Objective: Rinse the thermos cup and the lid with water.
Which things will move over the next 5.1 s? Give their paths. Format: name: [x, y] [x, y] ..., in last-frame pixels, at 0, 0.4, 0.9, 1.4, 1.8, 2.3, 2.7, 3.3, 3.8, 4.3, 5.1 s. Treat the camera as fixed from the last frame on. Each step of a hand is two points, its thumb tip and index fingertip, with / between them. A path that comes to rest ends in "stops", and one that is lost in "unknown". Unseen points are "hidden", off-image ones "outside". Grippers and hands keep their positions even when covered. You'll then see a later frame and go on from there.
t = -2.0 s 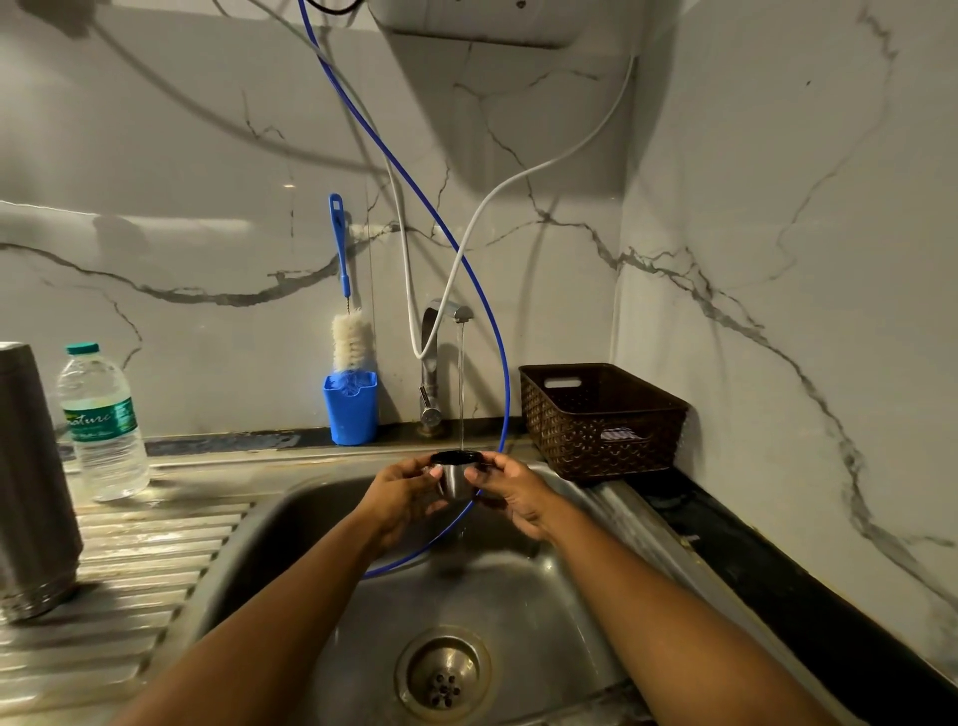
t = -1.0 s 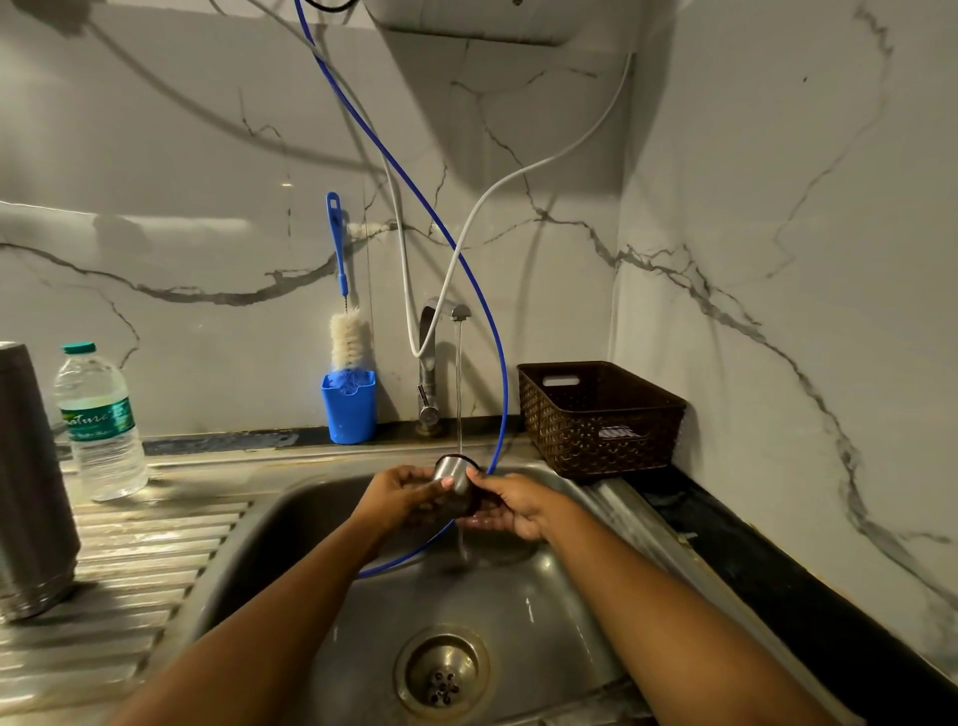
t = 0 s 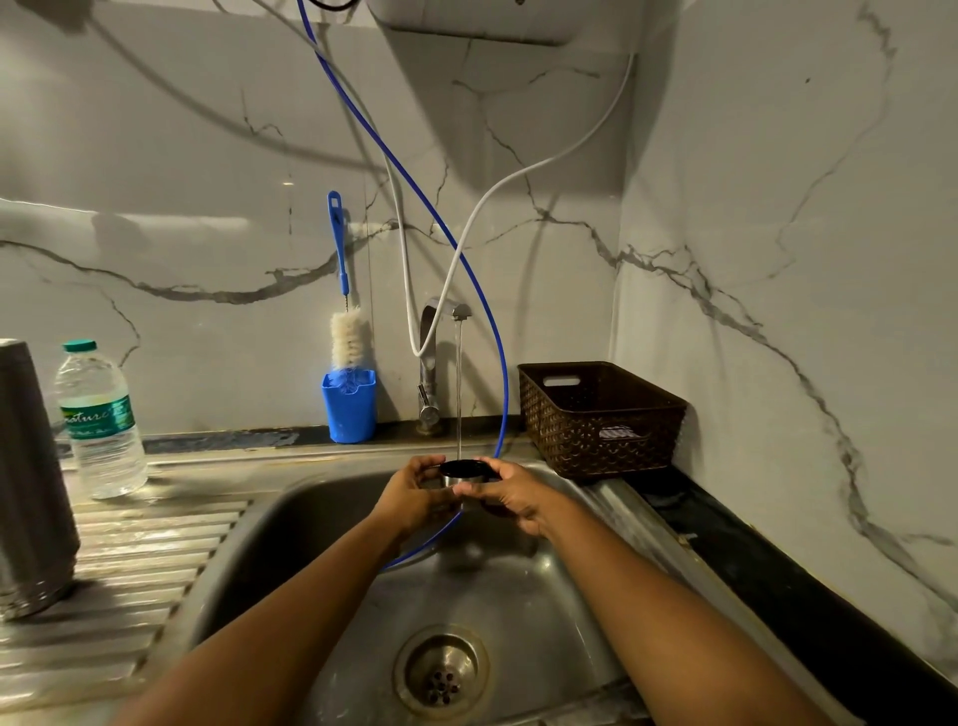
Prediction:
stainless steel thermos cup: [465, 477] [456, 465] [458, 469] [457, 464] [455, 467] [461, 479] [463, 469] [456, 460] [458, 466] [422, 438] [315, 491]
left hand: [459, 492]/[450, 459] [447, 482]/[444, 454] [453, 480]/[445, 457] [453, 478]/[445, 448] [443, 475]/[434, 439] [456, 484]/[446, 475] [459, 486]/[453, 464] [455, 481]/[446, 449] [457, 487]/[445, 447] [410, 431]/[401, 445] [316, 500]/[301, 496]
right hand: [454, 494]/[463, 464] [465, 475]/[469, 452] [464, 473]/[465, 461] [456, 474]/[462, 453] [458, 477]/[460, 449] [474, 458]/[468, 481] [470, 460]/[472, 468] [465, 488]/[471, 442] [470, 453]/[466, 470] [434, 422]/[443, 438] [327, 452]/[346, 475]

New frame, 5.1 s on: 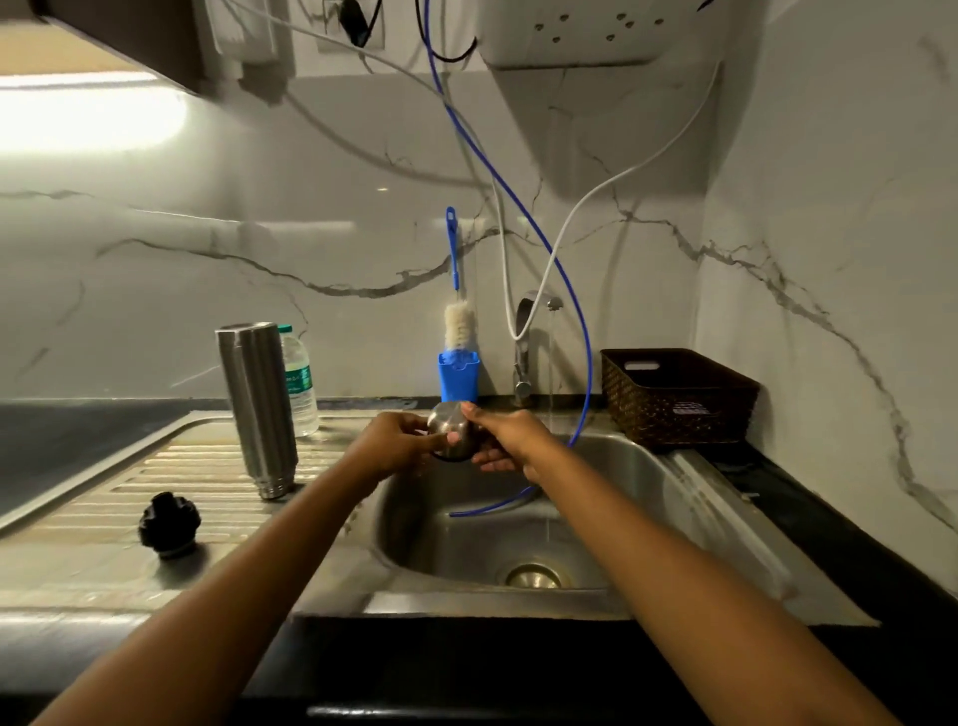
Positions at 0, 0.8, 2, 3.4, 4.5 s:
stainless steel thermos cup: [452, 431] [308, 493] stops
black thermos lid: [169, 524] [169, 524] [493, 437] [567, 426] [564, 424]
left hand: [458, 433]/[445, 432] [302, 498]/[290, 486] [502, 427]/[490, 431] [555, 427]/[560, 416] [549, 430]/[551, 409]
right hand: [464, 402]/[471, 423] [324, 510]/[329, 486] [530, 441]/[526, 448] [571, 414]/[577, 416] [568, 419]/[574, 410]

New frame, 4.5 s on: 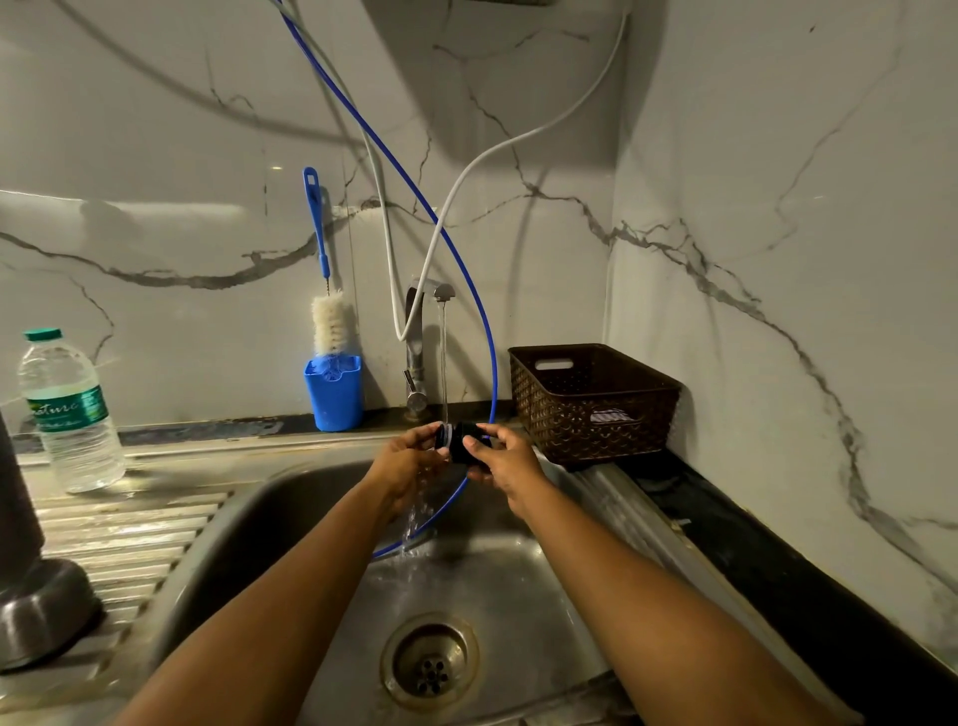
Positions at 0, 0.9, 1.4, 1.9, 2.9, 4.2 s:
left hand: [443, 455]/[446, 427] [436, 453]/[435, 426] [427, 458]/[432, 424] [436, 441]/[438, 418] [427, 449]/[436, 447] [442, 444]/[441, 426]
right hand: [466, 439]/[475, 426] [443, 459]/[459, 418] [445, 456]/[464, 423] [454, 447]/[471, 429] [449, 439]/[465, 421] [462, 442]/[466, 440]

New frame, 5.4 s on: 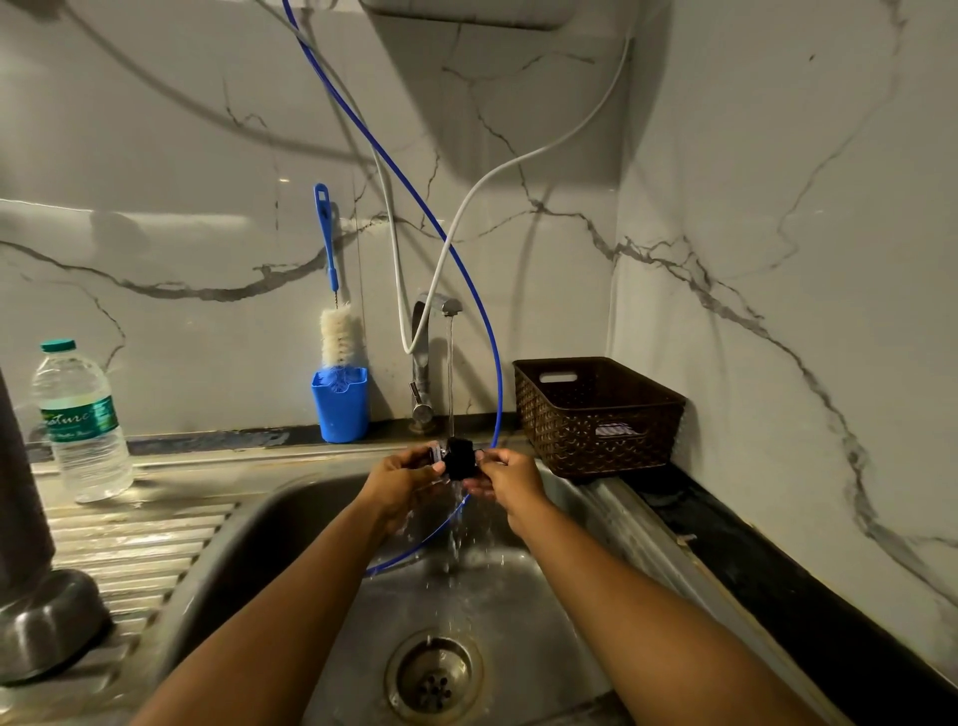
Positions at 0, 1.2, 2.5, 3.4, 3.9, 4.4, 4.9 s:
right hand: [480, 457]/[476, 456] [470, 448]/[466, 451] [459, 456]/[464, 443] [458, 462]/[468, 437] [453, 472]/[457, 436] [469, 459]/[484, 447] [467, 472]/[482, 441]

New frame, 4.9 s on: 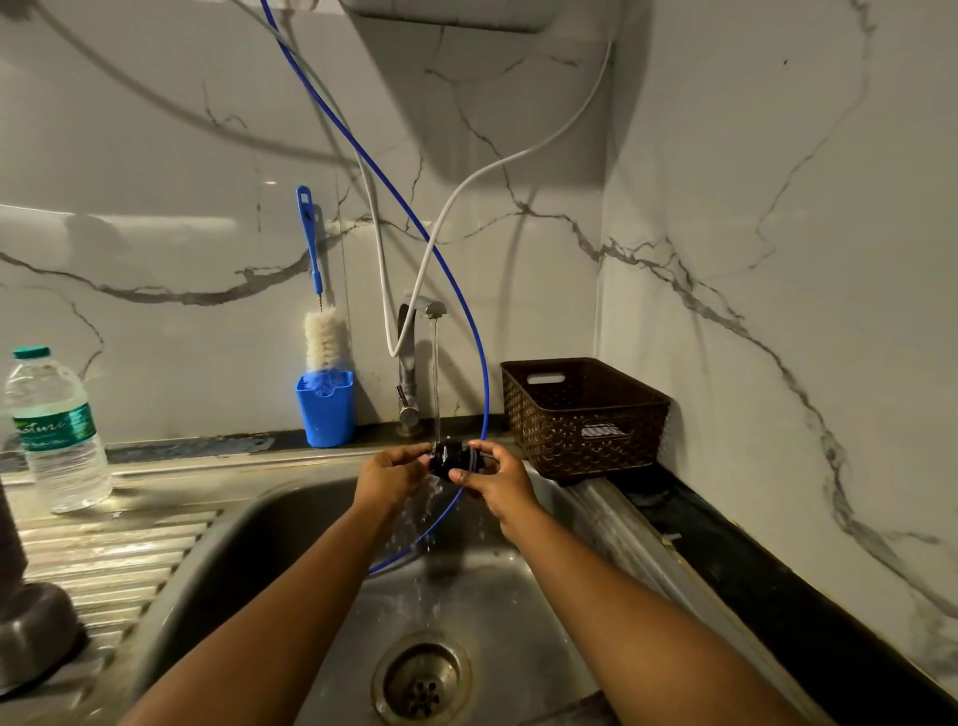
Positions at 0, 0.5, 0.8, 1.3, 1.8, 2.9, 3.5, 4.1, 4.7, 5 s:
black thermos lid: [454, 460] [452, 467] [445, 462] [446, 461] [455, 458] [444, 466] [436, 478] [391, 496] [392, 478] [393, 513]
left hand: [423, 461]/[431, 448] [432, 463]/[441, 457] [432, 457]/[439, 457] [425, 458]/[436, 458] [439, 469]/[441, 442] [428, 469]/[431, 457] [420, 486]/[420, 468] [395, 508]/[395, 484] [379, 495]/[384, 468] [385, 516]/[390, 499]
right hand: [453, 476]/[469, 444] [448, 471]/[461, 446] [446, 459]/[456, 451] [440, 474]/[453, 440] [444, 484]/[465, 447] [439, 478]/[453, 457] [432, 475]/[432, 450] [413, 504]/[411, 479] [400, 498]/[410, 453] [403, 524]/[407, 482]

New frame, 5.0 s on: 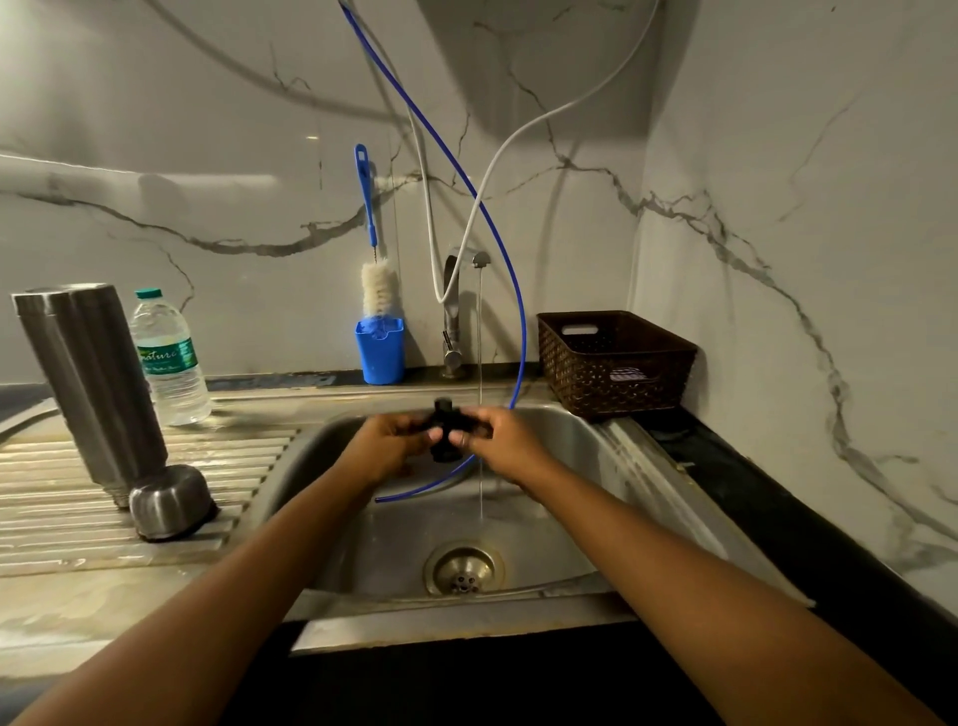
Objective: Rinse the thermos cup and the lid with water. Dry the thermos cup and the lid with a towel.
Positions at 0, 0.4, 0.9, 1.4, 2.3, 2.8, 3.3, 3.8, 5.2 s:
black thermos lid: [445, 430] [446, 431] [462, 418] [454, 443] [432, 415] [267, 449] outside [12, 559] [19, 548]
left hand: [439, 431]/[442, 419] [439, 445]/[440, 423] [438, 423]/[436, 381] [448, 443]/[454, 418] [426, 410]/[422, 399] [281, 453]/[265, 414] [22, 559]/outside [48, 563]/[12, 514] [344, 489]/[334, 437]
right hand: [453, 438]/[456, 406] [457, 445]/[457, 418] [463, 421]/[470, 406] [449, 452]/[457, 406] [434, 435]/[446, 412] [318, 534]/[332, 507] [252, 604]/[267, 587] [258, 605]/[273, 576] [429, 366]/[426, 343]

